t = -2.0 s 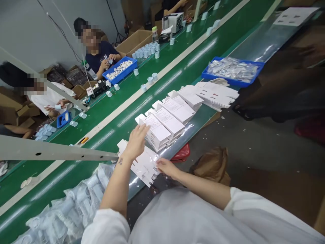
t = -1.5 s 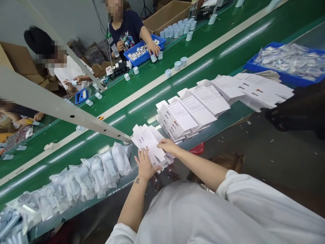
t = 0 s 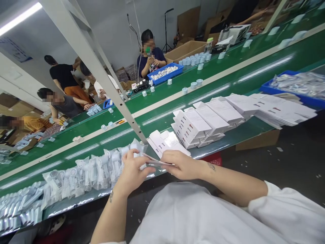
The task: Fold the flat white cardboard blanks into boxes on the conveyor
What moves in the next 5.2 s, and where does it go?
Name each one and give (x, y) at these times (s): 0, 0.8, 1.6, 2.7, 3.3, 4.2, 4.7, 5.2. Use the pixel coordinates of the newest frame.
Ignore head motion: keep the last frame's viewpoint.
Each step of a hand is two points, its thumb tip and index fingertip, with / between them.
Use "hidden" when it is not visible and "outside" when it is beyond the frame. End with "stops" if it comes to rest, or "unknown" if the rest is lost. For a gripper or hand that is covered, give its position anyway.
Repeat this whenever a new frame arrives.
white cardboard box: (157, 163) (158, 166) (141, 169) (152, 163) (161, 163) (171, 158) (179, 154) (212, 146)
left hand: (153, 169)/(154, 166) (135, 166)/(134, 144) (128, 165)/(133, 154) (151, 164)/(141, 154) (160, 159)/(151, 150) (170, 157)/(164, 142) (178, 155)/(171, 137) unknown
right hand: (163, 166)/(168, 170) (169, 177)/(146, 158) (148, 176)/(144, 168) (155, 174)/(145, 154) (166, 176)/(153, 152) (174, 172)/(164, 148) (183, 168)/(179, 141) (199, 166)/(224, 129)

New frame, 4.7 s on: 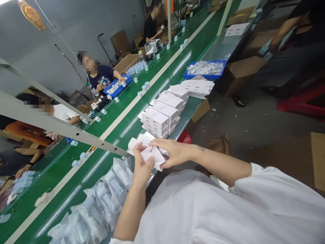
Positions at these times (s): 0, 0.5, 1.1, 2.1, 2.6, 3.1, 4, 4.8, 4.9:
white cardboard box: (153, 156) (168, 138) (165, 83) (172, 93) stops
white cardboard box: hidden hidden (158, 141) (148, 148) (144, 149) (147, 164) (131, 172) (136, 185) (135, 182)
right hand: (161, 167)/(147, 145) (171, 158)/(170, 120) (193, 97)/(193, 99) (160, 148)/(160, 147) (151, 148)/(152, 147) (141, 162)/(132, 146) (137, 173)/(143, 172) (147, 187)/(119, 186) (145, 184)/(119, 183)

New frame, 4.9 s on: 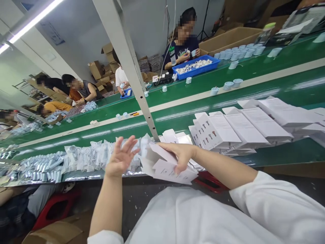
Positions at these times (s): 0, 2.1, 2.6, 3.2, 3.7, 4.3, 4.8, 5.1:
white cardboard box: (167, 165) (195, 162) (256, 121) (274, 110) stops
white cardboard box: hidden hidden hidden (180, 148) (178, 148) (167, 147) (176, 141) (179, 148)
left hand: (139, 162)/(140, 137) (195, 180)/(188, 137) (260, 135)/(324, 132) (183, 174)/(183, 157) (176, 175)/(177, 156) (163, 148)/(163, 145) (175, 156)/(178, 151) (178, 167)/(178, 162)
right hand: (174, 174)/(150, 153) (197, 186)/(209, 144) (278, 140)/(290, 123) (283, 129)/(290, 126) (191, 159)/(192, 159) (168, 168)/(168, 132) (191, 147)/(191, 143) (193, 160)/(191, 154)

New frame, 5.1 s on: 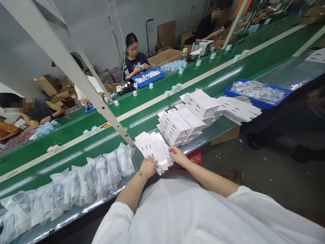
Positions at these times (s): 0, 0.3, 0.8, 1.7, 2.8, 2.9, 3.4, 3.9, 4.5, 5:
white cardboard box: (153, 149) (153, 149) (147, 135) (143, 161) (152, 180) (153, 177) (140, 165) (141, 163) (151, 164) (163, 169)
left hand: (157, 167)/(156, 163) (152, 180)/(150, 160) (135, 147)/(135, 144) (139, 160)/(133, 159) (133, 182)/(133, 158) (134, 177)/(131, 160) (117, 171)/(124, 159) (132, 160)/(129, 152) (152, 164)/(143, 153) (165, 166)/(157, 153)
right hand: (167, 156)/(164, 151) (166, 173)/(161, 167) (154, 147)/(147, 118) (148, 166)/(144, 166) (160, 191)/(128, 175) (155, 193)/(125, 166) (144, 183)/(135, 170) (143, 180)/(136, 157) (155, 181)/(148, 151) (169, 181)/(161, 153)

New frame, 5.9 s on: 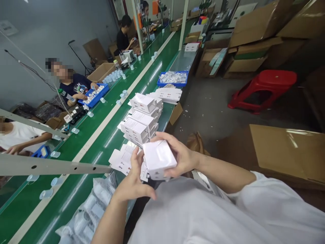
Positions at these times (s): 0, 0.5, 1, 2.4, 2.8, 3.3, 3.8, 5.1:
white cardboard box: (159, 159) (140, 113) stops
white cardboard box: (124, 160) (124, 160) (130, 153) (93, 211) (95, 220) (125, 223) (123, 206) (108, 221)
left hand: (162, 189)/(143, 146) (135, 117)/(146, 105) (143, 171)/(134, 164) (109, 193)/(97, 190) (106, 205)/(103, 210) (126, 239)/(134, 241) (116, 207)/(110, 190) (104, 226)/(96, 222)
right hand: (163, 185)/(152, 143) (156, 125)/(156, 125) (145, 159)/(146, 157) (113, 191)/(120, 192) (118, 197)/(122, 197) (156, 228)/(118, 216) (136, 207)/(113, 206) (117, 233)/(95, 213)

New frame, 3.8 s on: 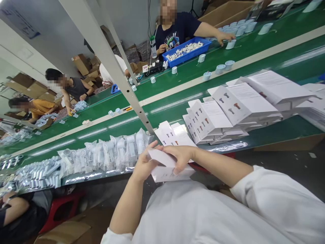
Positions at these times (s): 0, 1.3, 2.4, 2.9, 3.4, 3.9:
white cardboard box: (169, 166) (151, 162) (183, 146) (219, 104) (220, 107) (220, 107)
white cardboard box: (174, 136) (174, 136) (174, 136) (174, 136) (177, 138) (180, 144)
left hand: (158, 159)/(155, 144) (147, 162)/(142, 154) unknown
right hand: (173, 175)/(153, 156) (150, 172)/(148, 150) (179, 170)/(189, 131) (190, 146)/(191, 144) (188, 147)/(191, 146) (179, 139)/(177, 127)

